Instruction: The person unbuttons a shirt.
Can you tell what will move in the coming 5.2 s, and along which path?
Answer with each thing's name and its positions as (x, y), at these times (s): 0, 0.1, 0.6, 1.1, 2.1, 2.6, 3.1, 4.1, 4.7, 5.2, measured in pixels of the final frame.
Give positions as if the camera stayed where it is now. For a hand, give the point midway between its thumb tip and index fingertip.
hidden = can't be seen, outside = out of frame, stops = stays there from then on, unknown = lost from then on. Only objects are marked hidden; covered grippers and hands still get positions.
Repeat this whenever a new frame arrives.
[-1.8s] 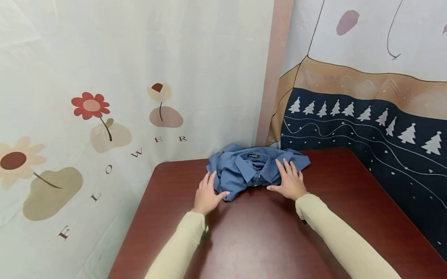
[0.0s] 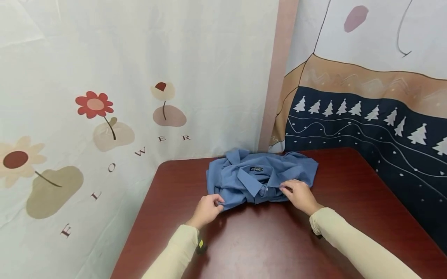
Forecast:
blue button-up shirt: (260, 178) (260, 180) (261, 185) (261, 185) (261, 197) (257, 193) (254, 200) (255, 202) (255, 202) (253, 189)
left hand: (216, 207) (216, 210) (217, 214) (225, 189) (217, 205) (202, 186) (208, 174) (220, 183) (221, 178) (223, 163)
right hand: (274, 189) (275, 193) (277, 199) (283, 179) (294, 192) (295, 170) (280, 167) (270, 183) (273, 179) (273, 159)

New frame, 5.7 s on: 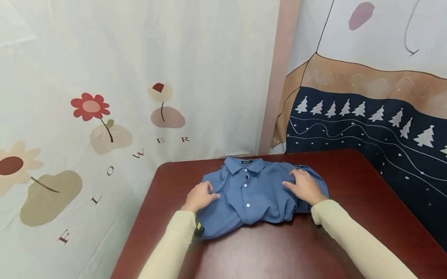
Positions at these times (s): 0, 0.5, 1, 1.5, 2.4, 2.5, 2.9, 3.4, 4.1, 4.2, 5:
blue button-up shirt: (254, 194) (254, 194) (254, 193) (250, 188) (254, 197) (254, 196) (251, 196) (248, 195) (255, 218) (255, 218) (252, 187)
left hand: (210, 196) (197, 228) (200, 215) (188, 172) (194, 218) (191, 219) (190, 207) (183, 171) (203, 221) (203, 222) (197, 190)
right hand: (280, 181) (288, 211) (288, 198) (301, 166) (288, 211) (289, 213) (295, 195) (301, 161) (294, 213) (295, 213) (290, 187)

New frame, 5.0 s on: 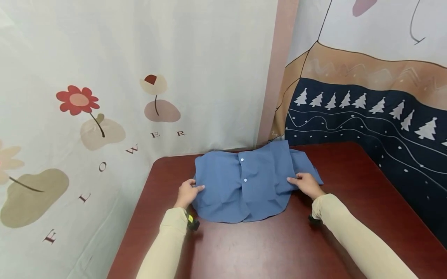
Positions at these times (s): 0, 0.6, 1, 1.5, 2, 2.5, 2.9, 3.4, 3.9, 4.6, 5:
blue button-up shirt: (250, 183) (250, 179) (250, 179) (251, 186) (251, 187) (248, 173) (252, 182) (251, 184) (252, 182) (251, 181) (252, 188)
left hand: (194, 187) (187, 188) (188, 195) (189, 208) (189, 202) (181, 176) (189, 206) (215, 202) (219, 201) (221, 218) (221, 230)
right hand: (288, 182) (294, 176) (299, 180) (292, 193) (292, 188) (297, 160) (297, 188) (273, 193) (268, 190) (278, 205) (277, 216)

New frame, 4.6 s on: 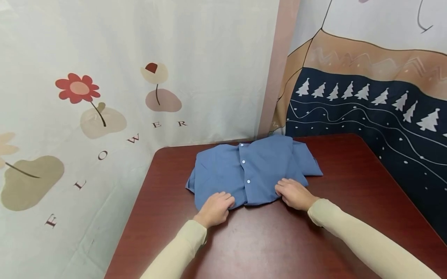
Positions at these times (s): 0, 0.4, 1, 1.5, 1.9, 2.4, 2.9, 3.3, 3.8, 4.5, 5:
blue button-up shirt: (251, 172) (252, 179) (252, 181) (252, 189) (251, 182) (250, 176) (252, 193) (252, 195) (252, 198) (253, 202) (253, 204)
left hand: (221, 208) (220, 219) (228, 199) (226, 212) (222, 201) (225, 202) (231, 219) (229, 200) (228, 207) stops
right hand: (277, 195) (276, 206) (262, 196) (266, 209) (261, 196) (258, 192) (267, 207) (262, 194) (264, 201) stops

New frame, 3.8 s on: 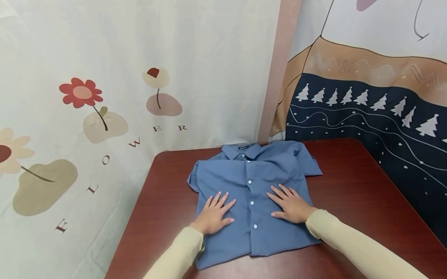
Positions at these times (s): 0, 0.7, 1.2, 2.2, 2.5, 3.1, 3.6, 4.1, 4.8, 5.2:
left hand: (228, 211) (228, 209) (229, 210) (229, 204) (229, 211) (187, 186) (194, 186) (208, 193) stops
right hand: (264, 205) (264, 205) (263, 202) (262, 196) (263, 201) (314, 167) (312, 172) (316, 147) (346, 158) (345, 170)

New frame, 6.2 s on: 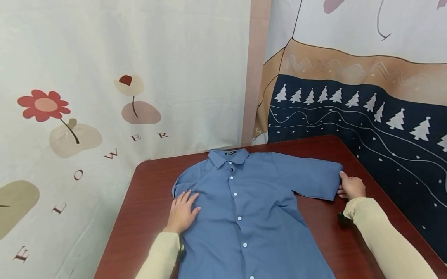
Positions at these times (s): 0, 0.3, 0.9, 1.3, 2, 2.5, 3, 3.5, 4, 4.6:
right hand: (336, 179) (329, 180) (341, 170) (326, 182) (355, 177) (348, 177) (326, 181) (295, 171) (253, 189) (259, 196)

